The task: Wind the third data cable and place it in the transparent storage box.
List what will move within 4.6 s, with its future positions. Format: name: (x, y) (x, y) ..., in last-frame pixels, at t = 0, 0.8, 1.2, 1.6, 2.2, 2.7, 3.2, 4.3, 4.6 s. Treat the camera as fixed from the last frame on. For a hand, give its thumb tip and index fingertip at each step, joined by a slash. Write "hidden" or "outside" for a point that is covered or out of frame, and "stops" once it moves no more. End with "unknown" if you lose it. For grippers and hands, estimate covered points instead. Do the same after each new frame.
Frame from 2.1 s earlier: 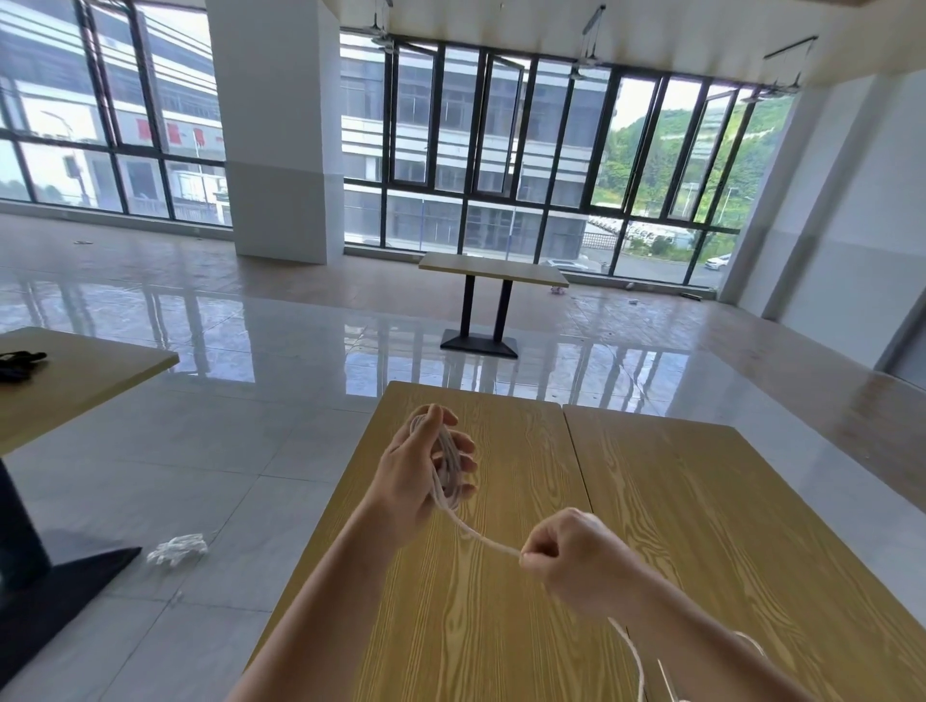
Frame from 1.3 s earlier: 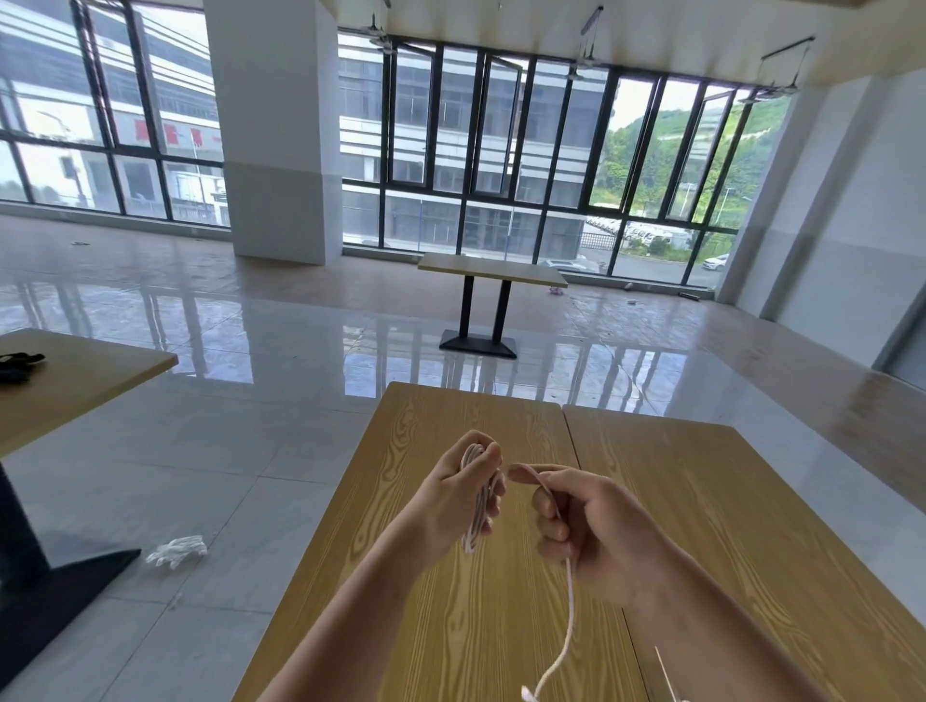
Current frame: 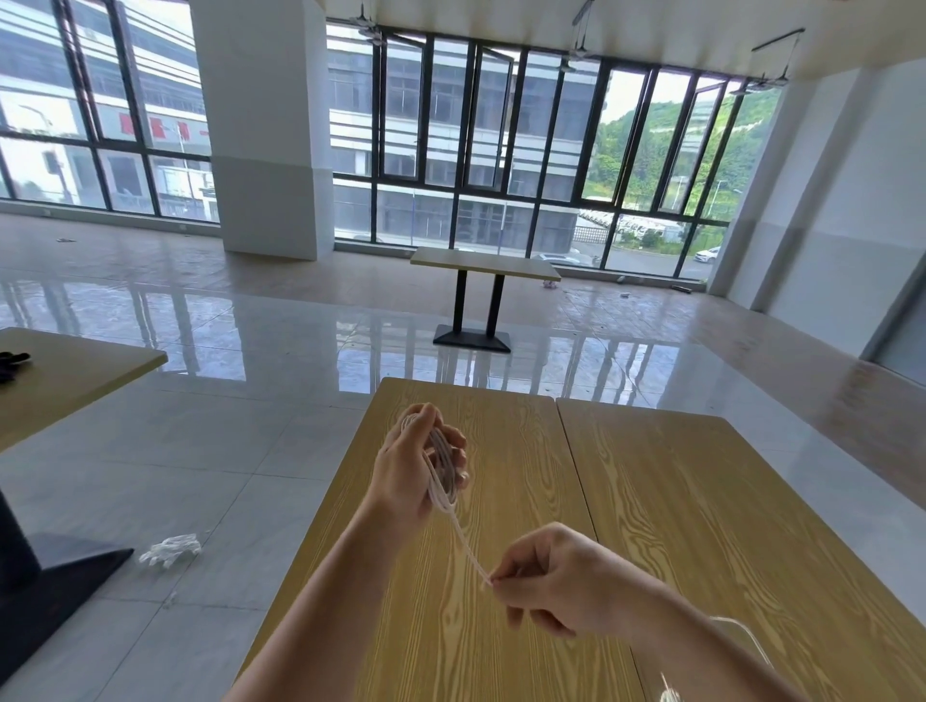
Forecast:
white data cable: (438, 466) (485, 502) (485, 503) (491, 510) (466, 476) (514, 505) (525, 515) (488, 497) (518, 515)
left hand: (435, 414)/(447, 430) (511, 458)/(507, 476) (501, 439)/(504, 466) (512, 454)/(506, 471) (460, 431)/(462, 434) (497, 452)/(510, 459) (520, 456)/(524, 474) (475, 454)/(478, 462) (508, 461)/(517, 471)
right hand: (487, 586)/(492, 604) (502, 494)/(495, 498) (513, 484)/(499, 472) (484, 498)/(478, 500) (530, 572)/(537, 575) (562, 490)/(563, 482) (521, 535)/(511, 521) (632, 469)/(614, 469) (606, 475)/(597, 474)

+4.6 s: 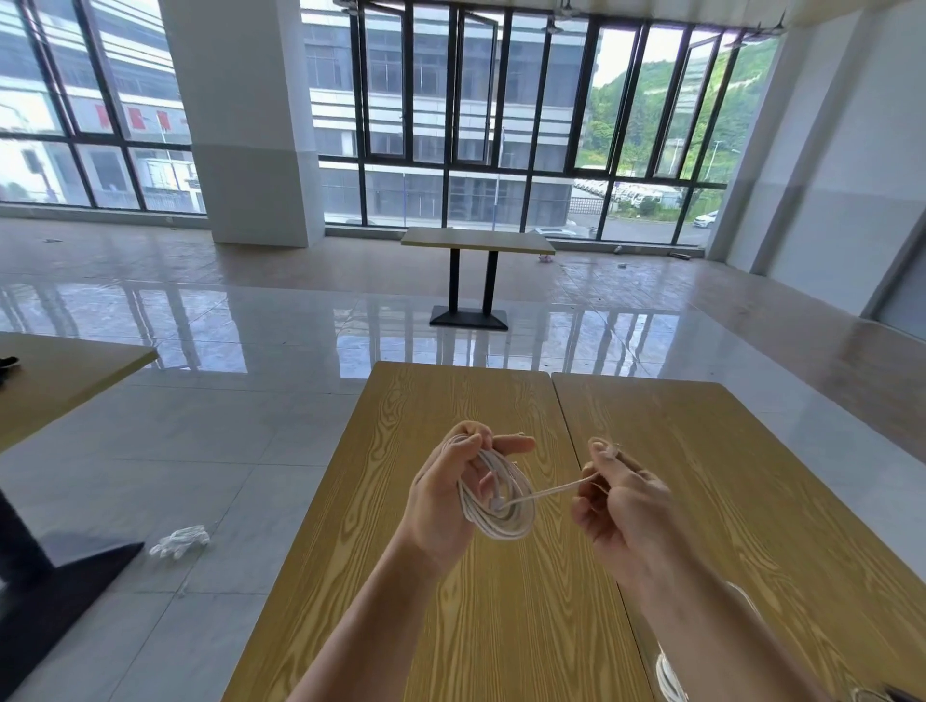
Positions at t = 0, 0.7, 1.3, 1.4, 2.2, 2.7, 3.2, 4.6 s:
white data cable: (496, 494) (500, 505) (497, 490) (496, 487) (498, 481) (509, 508) (507, 529) (566, 562)
left hand: (482, 439)/(492, 449) (502, 454)/(512, 459) (477, 455)/(492, 456) (472, 449)/(484, 443) (466, 432)/(498, 434) (496, 448)/(522, 458) (505, 454)/(530, 467) (543, 546)/(548, 541)
right hand: (586, 448)/(577, 447) (508, 491)/(498, 468) (517, 480)/(515, 473) (517, 477)/(514, 473) (544, 471)/(537, 466) (520, 521)/(499, 510) (509, 473)/(521, 482) (591, 550)/(590, 544)

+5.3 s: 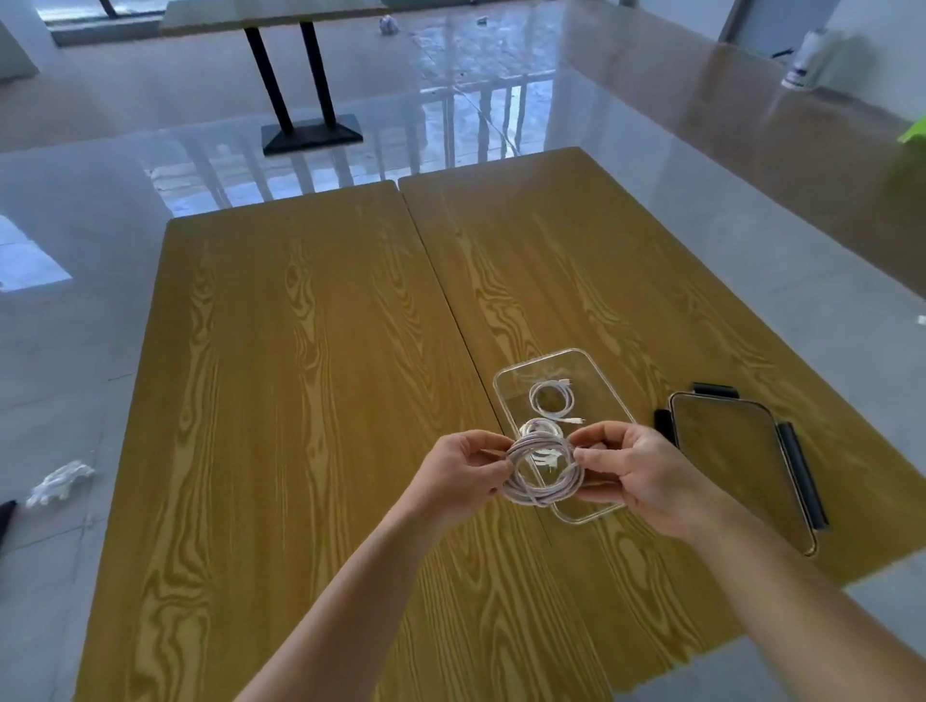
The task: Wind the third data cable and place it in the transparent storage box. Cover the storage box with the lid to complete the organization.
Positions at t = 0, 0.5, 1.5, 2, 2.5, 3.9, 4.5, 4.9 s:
white data cable: (541, 469) (588, 473) (597, 481) stops
left hand: (511, 465)/(519, 452) (570, 464)/(574, 461) (575, 476)/(592, 476) (578, 456)/(589, 467) (573, 436)/(591, 462) (701, 439)/(668, 425) (683, 450)/(676, 444) (692, 435)/(688, 424)
right hand: (573, 457)/(566, 445) (614, 458)/(609, 455) (625, 449)/(615, 439) (613, 442)/(612, 451) (624, 426)/(613, 438) (821, 461)/(819, 460) (795, 485)/(792, 481) (818, 467)/(819, 465)

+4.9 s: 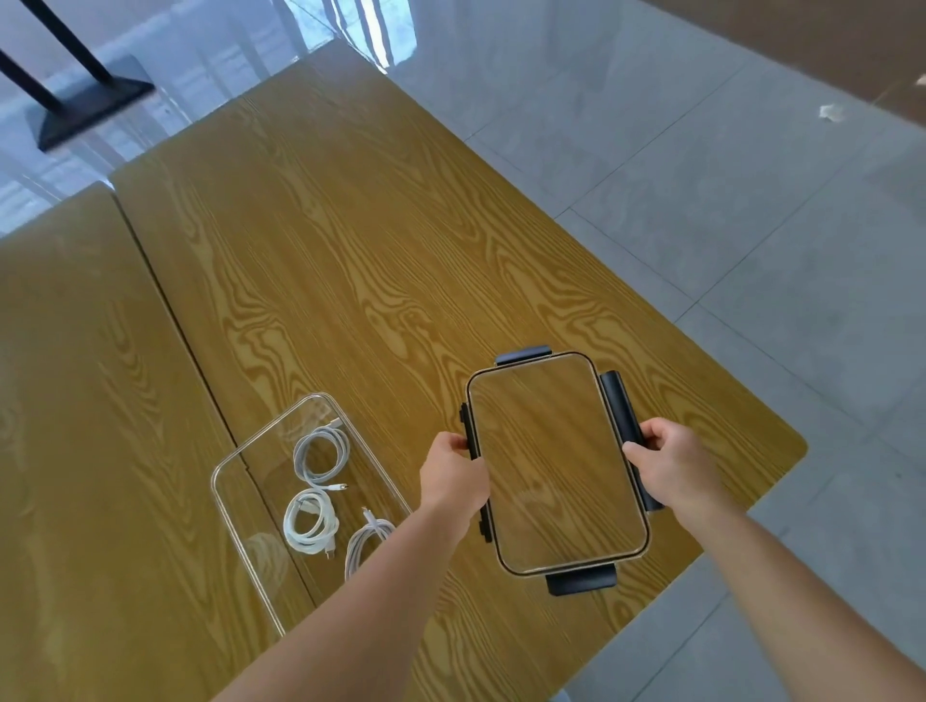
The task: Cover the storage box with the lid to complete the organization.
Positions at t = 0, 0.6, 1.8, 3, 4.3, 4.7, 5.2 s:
clear lid with black latches: (556, 463) (477, 423) (316, 523) stops
left hand: (474, 457)/(470, 440) (393, 432)/(376, 407) (238, 553)/(217, 543) (239, 555)/(228, 551) (232, 551)/(228, 550) (196, 493)/(188, 490) (251, 402)/(265, 414)
right hand: (627, 441)/(629, 437) (549, 383)/(553, 382) (375, 462)/(377, 447) (377, 467)/(374, 466) (380, 454)/(379, 465) (411, 484)/(414, 481) (385, 612)/(394, 617)

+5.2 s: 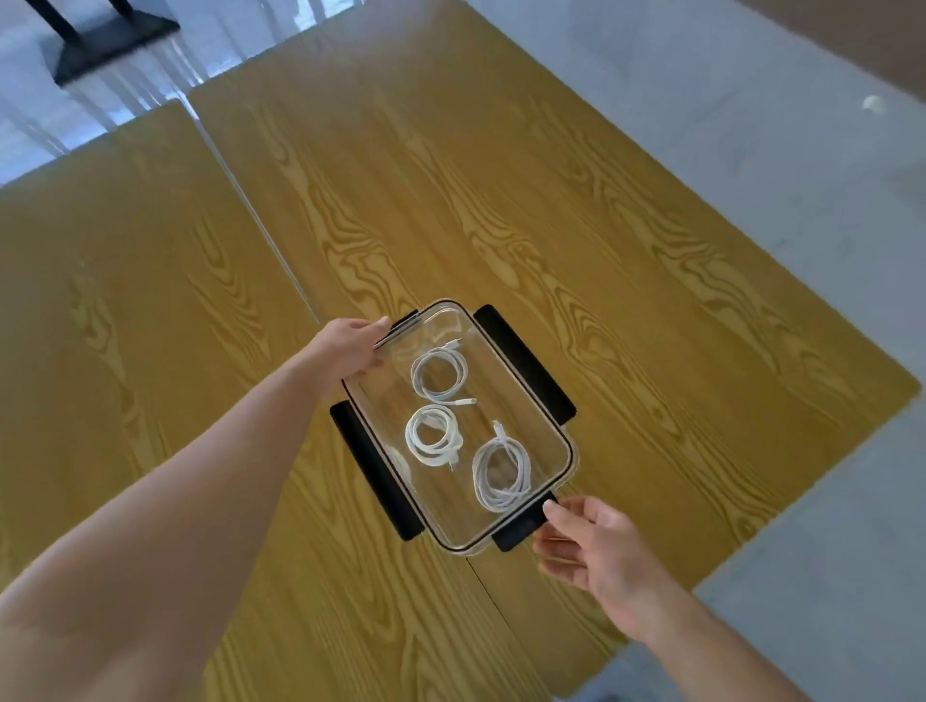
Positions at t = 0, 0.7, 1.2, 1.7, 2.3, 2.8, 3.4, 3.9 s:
left hand: (386, 312)/(387, 330) (403, 331)/(399, 329) (403, 326)/(391, 307) (399, 328)/(404, 326) (376, 377)/(367, 351) (383, 447)/(346, 423) (405, 474)/(383, 456) (407, 475)/(384, 457)
right hand: (542, 510)/(545, 518) (538, 511)/(553, 507) (536, 501)/(570, 539) (534, 504)/(543, 530) (570, 435)/(562, 437) (542, 411)/(536, 375) (537, 405)/(533, 377) (538, 402)/(526, 383)

